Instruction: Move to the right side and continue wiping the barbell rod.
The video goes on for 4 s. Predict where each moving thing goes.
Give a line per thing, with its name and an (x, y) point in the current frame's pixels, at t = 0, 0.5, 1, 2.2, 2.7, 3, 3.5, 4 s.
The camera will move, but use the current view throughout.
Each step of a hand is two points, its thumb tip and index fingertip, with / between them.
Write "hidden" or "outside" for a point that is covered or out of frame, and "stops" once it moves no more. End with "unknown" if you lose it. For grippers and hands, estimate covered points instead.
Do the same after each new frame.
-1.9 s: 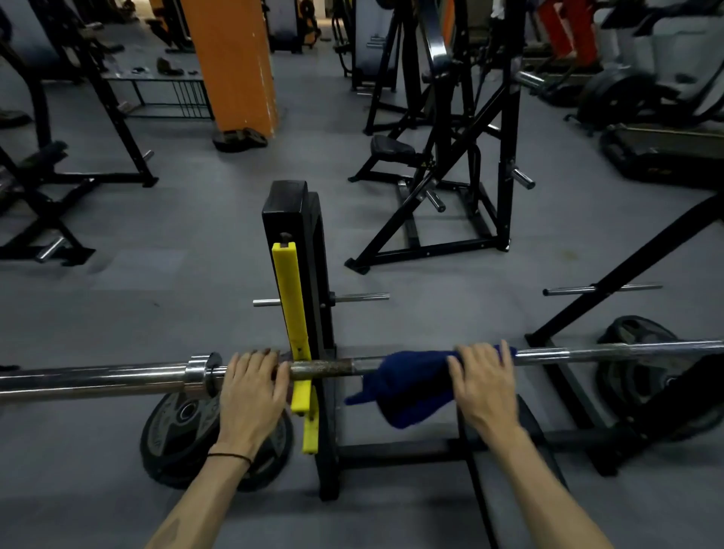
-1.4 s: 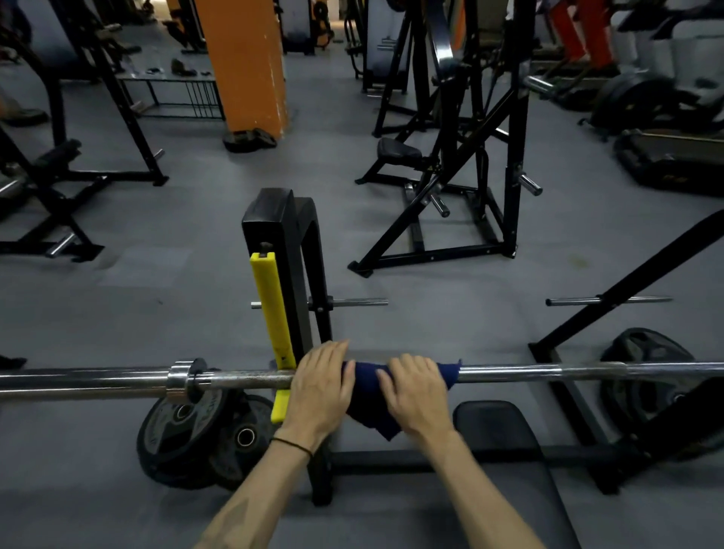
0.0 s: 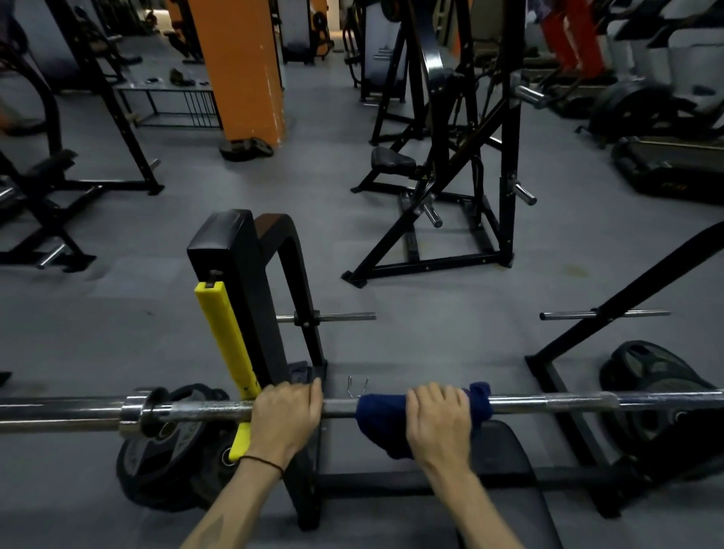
blue cloth: (416, 419) (413, 415) (406, 419) (396, 425) (386, 422) (329, 417) (379, 413) (410, 419)
left hand: (313, 376)/(303, 404) (307, 387)/(299, 402) (307, 390)/(299, 406) (304, 392)/(297, 406) (309, 395)/(299, 406) (305, 390)/(298, 403) (310, 387)/(300, 407) (285, 431)/(297, 398)
right hand: (417, 389)/(418, 408) (429, 395)/(429, 400) (398, 402)/(417, 391) (337, 391)/(341, 409) (398, 392)/(411, 412) (337, 391)/(353, 413) (366, 396)/(371, 412) (441, 389)/(449, 410)

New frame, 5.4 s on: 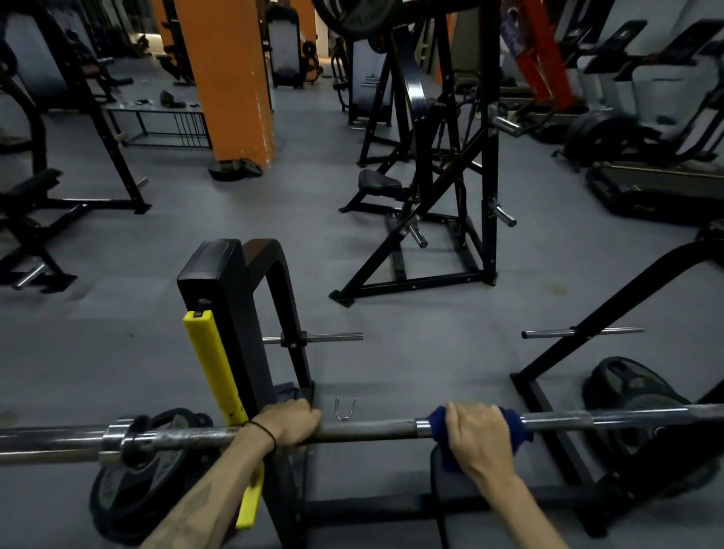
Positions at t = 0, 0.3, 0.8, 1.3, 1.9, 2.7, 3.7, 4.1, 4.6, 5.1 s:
blue cloth: (475, 431) (387, 435) (422, 433) (437, 442) (410, 451) (432, 443) (362, 442) (422, 436) (450, 431) (499, 432)
left hand: (311, 427)/(302, 421) (314, 415)/(304, 441) (317, 409)/(307, 437) (301, 419)/(294, 429) (293, 416)/(288, 431) (282, 451)/(292, 426) (307, 414)/(302, 407) (302, 434)/(308, 416) (312, 424)/(309, 429) (338, 413)/(330, 431)
right hand: (453, 405)/(458, 429) (319, 421)/(322, 426) (366, 415)/(368, 432) (447, 406)/(451, 429) (420, 408)/(425, 429) (441, 407)/(443, 428) (366, 413)/(373, 430) (371, 418)/(369, 428) (405, 412)/(403, 430) (456, 407)/(454, 426)

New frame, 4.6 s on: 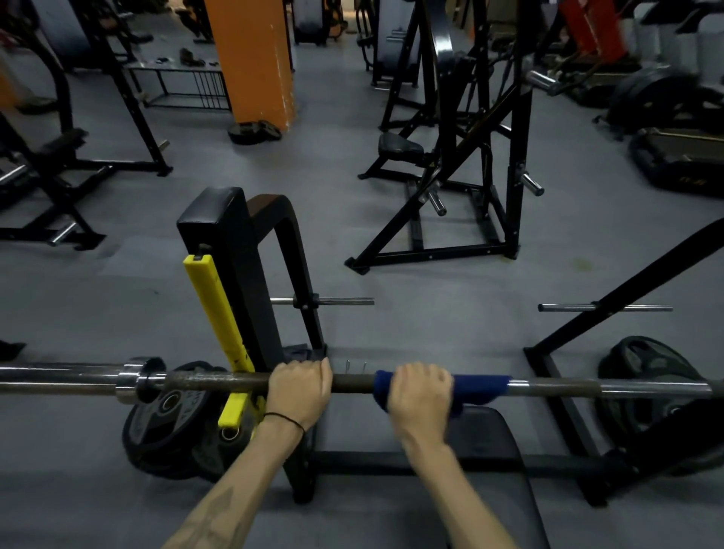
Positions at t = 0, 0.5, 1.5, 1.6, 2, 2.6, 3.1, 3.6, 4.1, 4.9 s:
blue cloth: (448, 389) (497, 393) (450, 408) (472, 403) (427, 397) (461, 396) (448, 397) (419, 396) (459, 391) (482, 402)
steel barbell rod: (441, 385) (451, 385) (468, 385) (468, 385) (473, 383) (448, 382) (456, 384) (457, 381) (455, 384) (461, 384)
left hand: (313, 376)/(310, 380) (338, 367)/(330, 383) (375, 374)/(368, 386) (380, 370)/(373, 385) (371, 369)/(356, 383) (364, 370)/(353, 385) (364, 363)/(354, 385) (351, 370)/(348, 375) (377, 371)/(369, 387) (394, 368)/(380, 389)
right hand: (404, 369)/(401, 386) (456, 368)/(452, 386) (471, 366)/(474, 386) (489, 368)/(490, 387) (447, 369)/(451, 386) (490, 367)/(489, 385) (472, 368)/(476, 384) (435, 368)/(442, 383) (400, 373)/(401, 380) (504, 370)/(506, 386)

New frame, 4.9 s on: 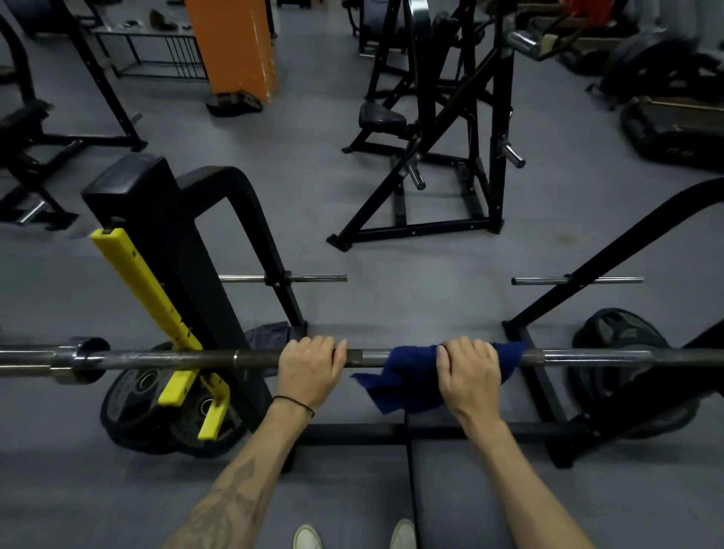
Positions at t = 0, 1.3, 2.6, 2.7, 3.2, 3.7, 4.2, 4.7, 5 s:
blue cloth: (428, 375) (432, 362) (433, 376) (476, 373) (462, 372) (441, 375) (441, 373) (463, 362) (484, 364)
steel barbell rod: (407, 358) (418, 358) (424, 360) (418, 358) (428, 359) (433, 358) (443, 358) (440, 355) (438, 360)
left hand: (340, 343)/(327, 364) (345, 342)/(334, 360) (348, 339)/(336, 361) (347, 336)/(336, 356) (384, 345)/(376, 361) (394, 338)/(373, 362) stops
right hand: (449, 342)/(453, 359) (371, 348)/(373, 352) (453, 349)/(459, 356) (501, 342)/(503, 355) (490, 344)/(495, 355) (456, 343)/(464, 359) (443, 347)/(444, 357) (424, 347)/(424, 354) (462, 347)/(455, 359)

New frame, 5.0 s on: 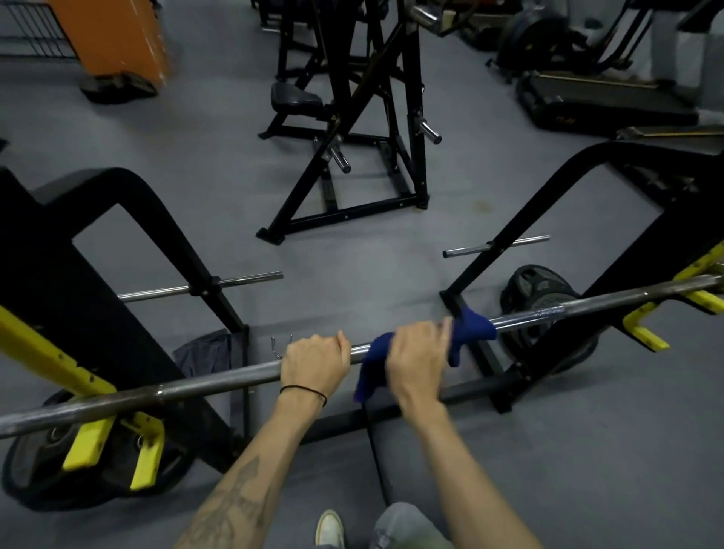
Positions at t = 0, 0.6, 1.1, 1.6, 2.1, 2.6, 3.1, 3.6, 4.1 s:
blue cloth: (428, 344) (425, 345) (400, 355) (427, 352) (433, 350) (430, 351) (413, 357) (406, 353) (430, 339)
steel barbell rod: (385, 349) (386, 348) (390, 347) (403, 344) (400, 344) (401, 344) (392, 347) (395, 347) (402, 345)
left hand: (334, 338)/(321, 365) (335, 337)/(320, 368) (336, 329)/(325, 364) (336, 330)/(328, 364) (354, 330)/(342, 362) (352, 327)/(340, 357) (352, 334)/(336, 368) (352, 330)/(336, 361) (349, 326)/(336, 359)
right hand: (406, 332)/(401, 344) (382, 341)/(376, 350) (418, 322)/(416, 339) (450, 319)/(447, 335) (460, 316)/(457, 331) (467, 314)/(464, 327) (438, 322)/(431, 329) (403, 331)/(398, 333) (372, 333)/(369, 339)

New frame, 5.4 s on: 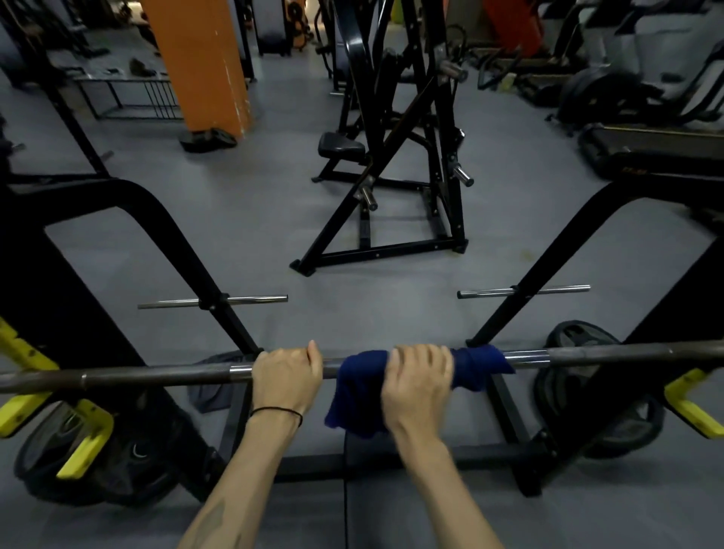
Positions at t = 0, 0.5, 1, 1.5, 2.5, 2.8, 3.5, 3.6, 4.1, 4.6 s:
blue cloth: (396, 380) (396, 380) (433, 376) (428, 390) (468, 405) (424, 397) (464, 403) (437, 392) (446, 395) (463, 393)
left hand: (309, 346)/(298, 381) (311, 352)/(302, 379) (310, 344)/(299, 376) (306, 342)/(296, 366) (355, 362)/(333, 329) (348, 366)/(337, 332) (355, 363)/(344, 330) (353, 364)/(343, 338) (355, 350)/(348, 364) (351, 341)/(340, 349)
right hand: (401, 350)/(400, 359) (386, 358)/(402, 351) (415, 350)/(418, 359) (388, 358)/(393, 362) (400, 374)/(416, 337) (443, 375)/(457, 339) (386, 382)/(406, 340) (373, 389)/(384, 346) (376, 384)/(377, 348) (383, 374)/(391, 340)

